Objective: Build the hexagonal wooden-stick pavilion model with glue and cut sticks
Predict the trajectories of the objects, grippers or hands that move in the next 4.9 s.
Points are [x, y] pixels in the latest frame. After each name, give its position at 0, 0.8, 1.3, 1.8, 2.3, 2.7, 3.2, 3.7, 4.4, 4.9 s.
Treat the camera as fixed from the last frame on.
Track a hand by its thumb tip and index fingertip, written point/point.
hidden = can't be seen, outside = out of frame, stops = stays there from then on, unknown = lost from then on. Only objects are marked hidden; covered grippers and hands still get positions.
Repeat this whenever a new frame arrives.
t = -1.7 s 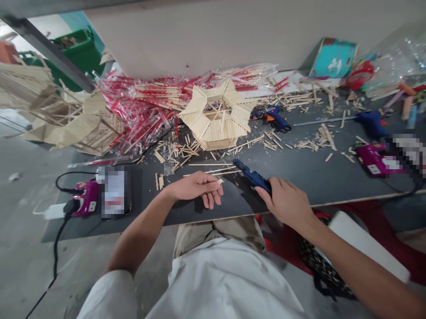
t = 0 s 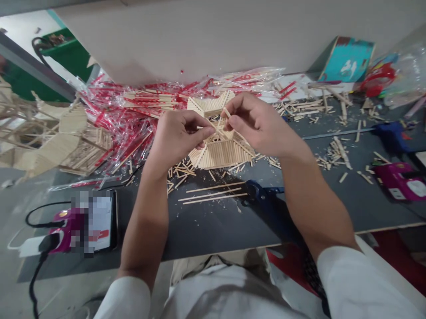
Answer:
short wooden stick piece: [228, 113] [244, 114] [249, 114] [245, 119] [242, 120] [240, 126] [241, 124] [237, 127] stops
left hand: [214, 131]/[211, 132] [221, 132]/[219, 132] [207, 130]/[210, 133] [207, 138]/[209, 143] [209, 139]/[211, 146] [209, 135]/[211, 140] [209, 135]/[212, 141] [207, 136]/[211, 134] stops
right hand: [227, 119]/[223, 117] [218, 128]/[221, 126] [231, 129]/[231, 129] [233, 132]/[232, 133] [232, 131]/[231, 133] [231, 133]/[230, 134] stops

